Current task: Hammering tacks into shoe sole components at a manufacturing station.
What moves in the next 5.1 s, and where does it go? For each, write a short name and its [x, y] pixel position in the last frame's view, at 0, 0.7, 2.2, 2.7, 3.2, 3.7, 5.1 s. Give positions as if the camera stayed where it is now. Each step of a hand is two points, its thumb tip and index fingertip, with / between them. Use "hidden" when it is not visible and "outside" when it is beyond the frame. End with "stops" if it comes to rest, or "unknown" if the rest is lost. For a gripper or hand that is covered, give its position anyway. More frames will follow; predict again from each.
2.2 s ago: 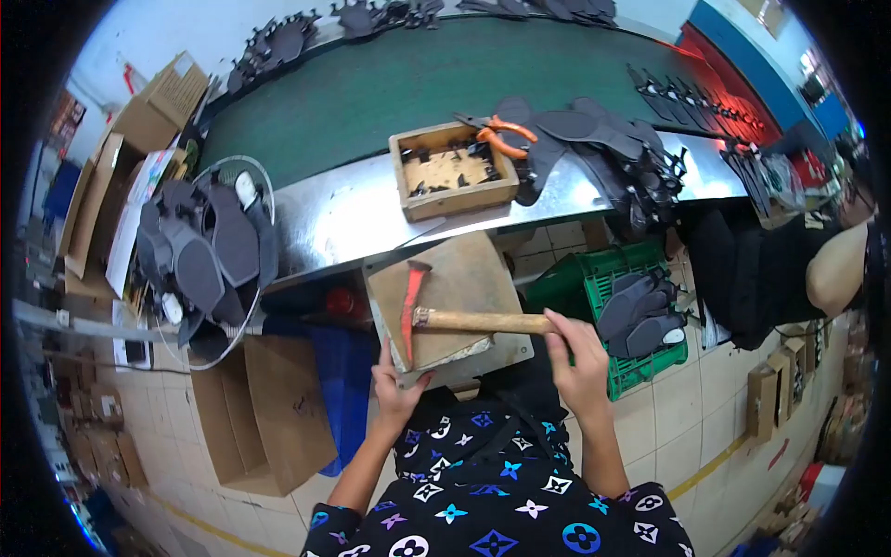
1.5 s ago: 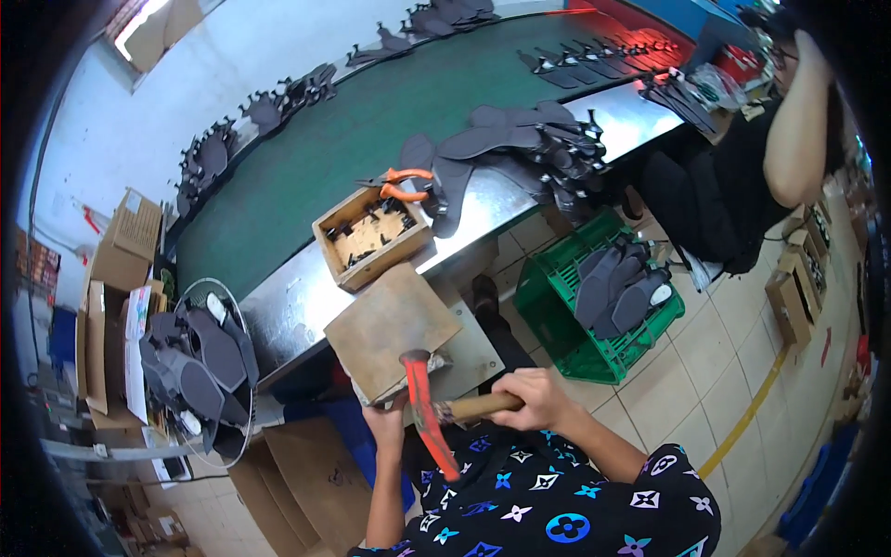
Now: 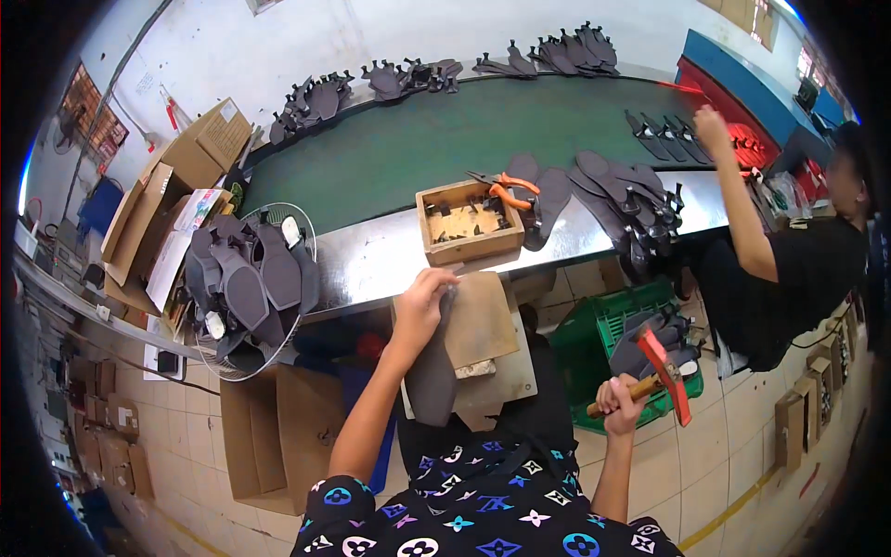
red-headed hammer with wooden handle: [646, 384] [656, 392] [642, 376] [630, 335] [614, 305] [629, 305] [456, 288]
dark gray heeled shoe sole: [433, 365] [432, 352] [432, 352] [432, 352] [432, 352] [432, 352] [469, 368]
left hand: [443, 292]/[453, 277] [466, 209]/[465, 216] [461, 203]/[459, 197] [471, 214]/[471, 205] [470, 217]/[474, 210] [479, 224]/[480, 217] [451, 317]/[445, 299]
right hand: [615, 379]/[620, 400] [626, 385]/[632, 406] [612, 375]/[621, 397] [594, 332]/[594, 348] [580, 302]/[583, 332] [596, 313]/[593, 279] [456, 305]/[456, 294]

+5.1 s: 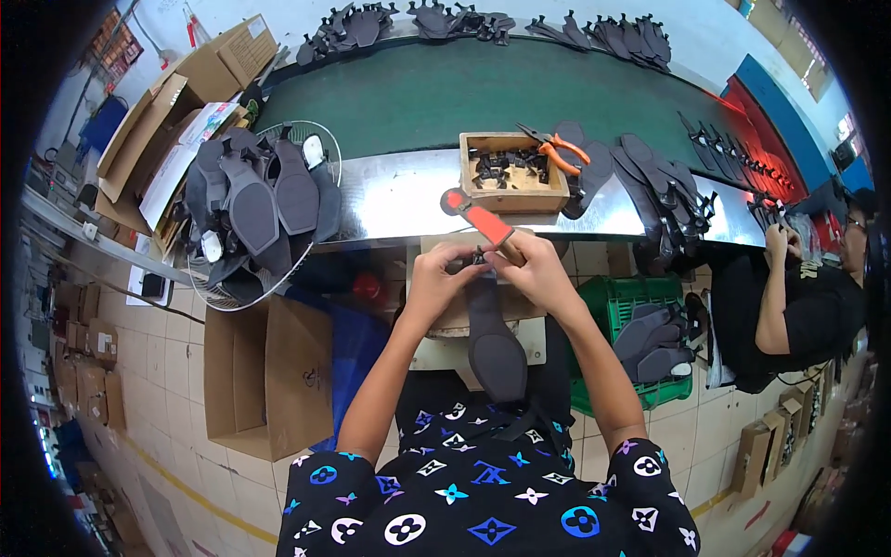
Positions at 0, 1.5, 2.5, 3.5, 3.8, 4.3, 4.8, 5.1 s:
red-headed hammer with wooden handle: [498, 240] [514, 278] [514, 295] [494, 288] stops
dark gray heeled shoe sole: [491, 327] [495, 337] [494, 338] [498, 447] [511, 425] [308, 224] [310, 199] [289, 204]
small black heel tip tack: [476, 258] [482, 261] hidden [518, 384] [554, 370] hidden hidden hidden
left hand: [477, 269]/[474, 250] [483, 274]/[481, 258] [484, 295]/[471, 238] [512, 406]/[530, 411] [539, 385]/[563, 390] [289, 208]/[260, 185] [310, 207]/[298, 184] [290, 208]/[281, 183]
right hand: [491, 258]/[491, 246] [523, 317]/[526, 278] [526, 332]/[529, 299] [530, 399]/[500, 376] [554, 389]/[541, 364] [658, 292]/[642, 293] [682, 222]/[684, 219] [650, 183]/[659, 176]

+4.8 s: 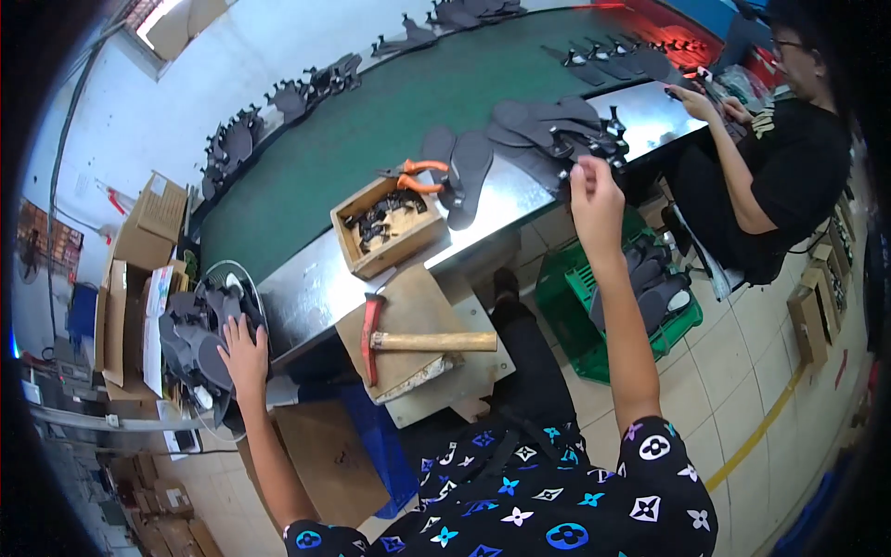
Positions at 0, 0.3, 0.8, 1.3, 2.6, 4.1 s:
red-headed hammer with wooden handle: [415, 341] [415, 341] [468, 333] [511, 325] [470, 283] [391, 295]
dark gray heeled shoe sole: [251, 329] [238, 344] stops
dark gray heeled shoe sole: hidden hidden [332, 289] [399, 372] [369, 384] [432, 379]
small black heel tip tack: hidden hidden hidden hidden [382, 333] [388, 310]
left hand: [256, 332]/[240, 318] [243, 341]/[227, 323] [384, 327]/[358, 291] [375, 342]/[365, 333] [372, 345]/[364, 337] [399, 316]/[390, 305]
right hand: [576, 168]/[581, 161] [540, 140]/[545, 127] [339, 322]/[343, 314] [519, 351]/[545, 353] [392, 344]/[392, 325] [397, 318]/[387, 299]

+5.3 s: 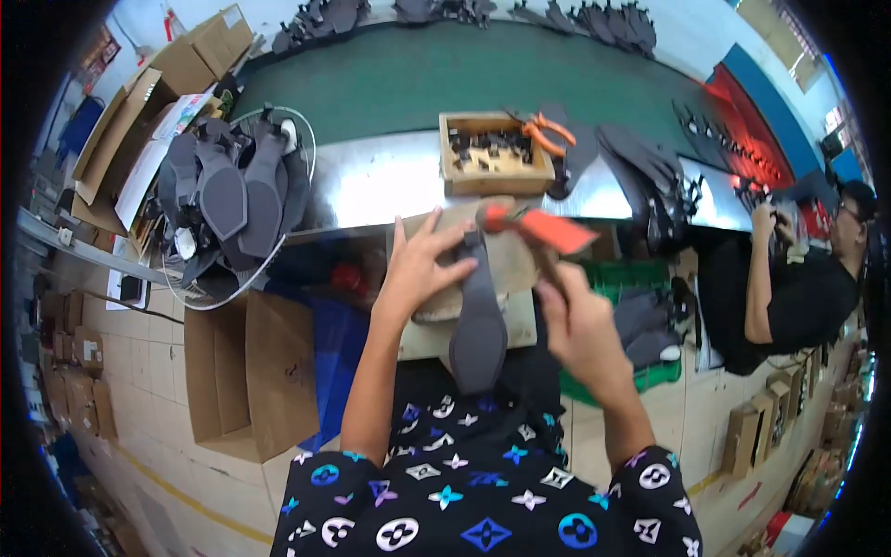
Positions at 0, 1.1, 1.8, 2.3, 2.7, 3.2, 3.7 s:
red-headed hammer with wooden handle: [543, 253] [485, 284] stops
dark gray heeled shoe sole: [477, 317] [462, 491] [455, 454] [484, 439] [479, 430] [246, 320] [167, 306]
small black heel tip tack: [472, 240] [523, 448] [509, 403] [500, 374] hidden hidden hidden
left hand: [473, 268]/[467, 229] [492, 470]/[512, 464] [483, 408]/[484, 387] [494, 405]/[492, 393] [501, 378]/[521, 347] [260, 310]/[249, 287] [156, 298]/[154, 295]
right hand: [541, 275]/[545, 255] [523, 461]/[509, 426] [477, 399]/[443, 380] [503, 400]/[464, 357] [506, 343]/[491, 332] [568, 267]/[557, 242] [562, 264]/[545, 257]

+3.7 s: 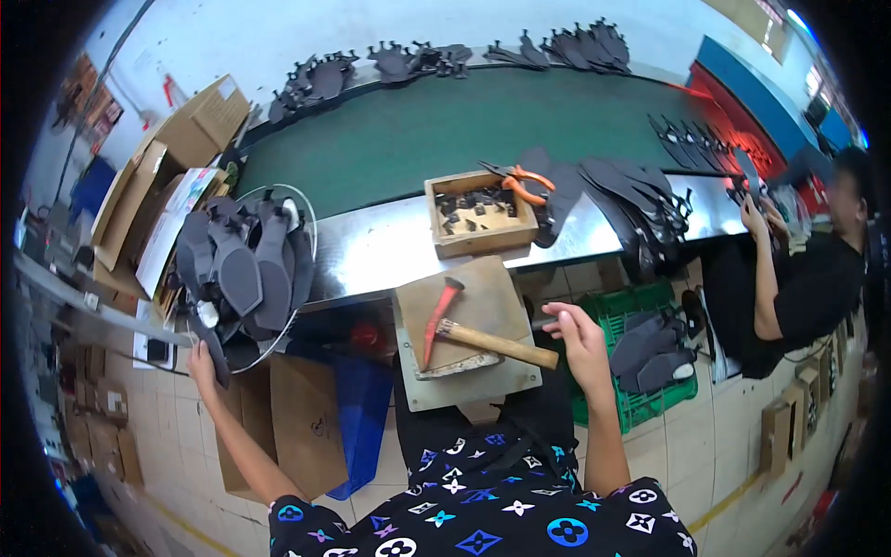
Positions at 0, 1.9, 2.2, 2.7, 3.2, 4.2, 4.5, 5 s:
red-headed hammer with wooden handle: [480, 340] [480, 340] [480, 340] [480, 340] [480, 340] [636, 393] [604, 377] [600, 295]
square work block with brown pad: [464, 315] [475, 315] [477, 322] [454, 346] stops
dark gray heeled shoe sole: [212, 348] [228, 333] stops
dark gray heeled shoe sole: [560, 201] [560, 201] [560, 201] [588, 201] [522, 303] [484, 344] stops
left hand: [201, 340]/[199, 338] [430, 294]/[423, 282] [427, 305]/[420, 291] [411, 303]/[400, 280] [507, 319]/[496, 274] [488, 209]/[481, 197] [499, 209]/[496, 206] [518, 322]/[526, 321]
right hand: [563, 314]/[549, 308] [554, 304]/[547, 286] [539, 339]/[542, 314] [576, 218]/[582, 214] [551, 309]/[543, 300] [612, 389]/[623, 400] [577, 349]/[584, 338] [544, 313]/[544, 295]

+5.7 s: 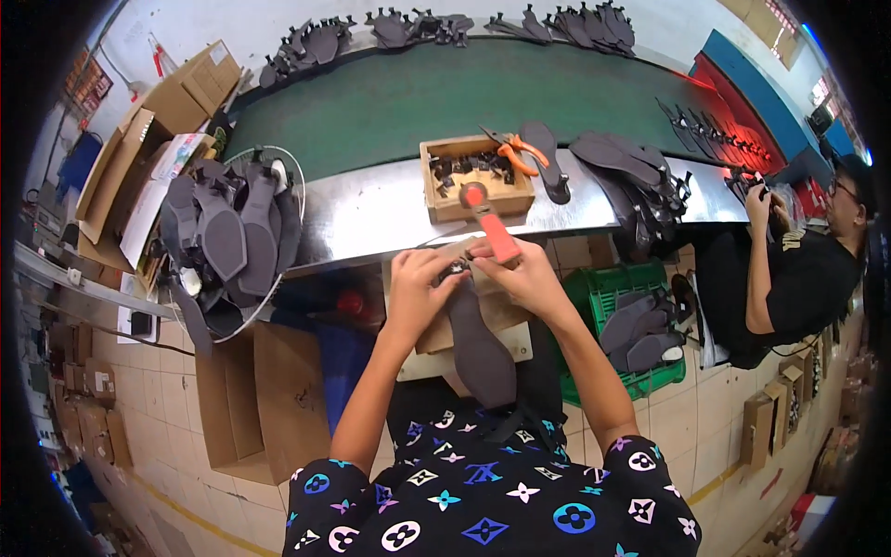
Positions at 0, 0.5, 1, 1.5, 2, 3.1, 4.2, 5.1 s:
red-headed hammer with wooden handle: [497, 237] [465, 266] [462, 273] [475, 253] [496, 281] [475, 275] [488, 317] [488, 317]
dark gray heeled shoe sole: [476, 337] [484, 344] [485, 346] [484, 344] [485, 346] [488, 424] [481, 495] [260, 293]
small black heel tip tack: [468, 256] hidden hidden hidden hidden [482, 358] [514, 442] hidden
left hand: [459, 279]/[452, 259] [463, 283]/[456, 265] [457, 284]/[450, 268] [459, 279]/[457, 262] [463, 283]/[463, 266] [485, 385]/[486, 376] [499, 468]/[506, 460] [220, 276]/[212, 260]
right hand: [480, 263]/[479, 249] [475, 280]/[467, 261] [482, 283]/[466, 268] [478, 276]/[474, 258] [495, 312]/[498, 280] [492, 300]/[490, 266] [523, 455]/[496, 426] [562, 311]/[568, 272]

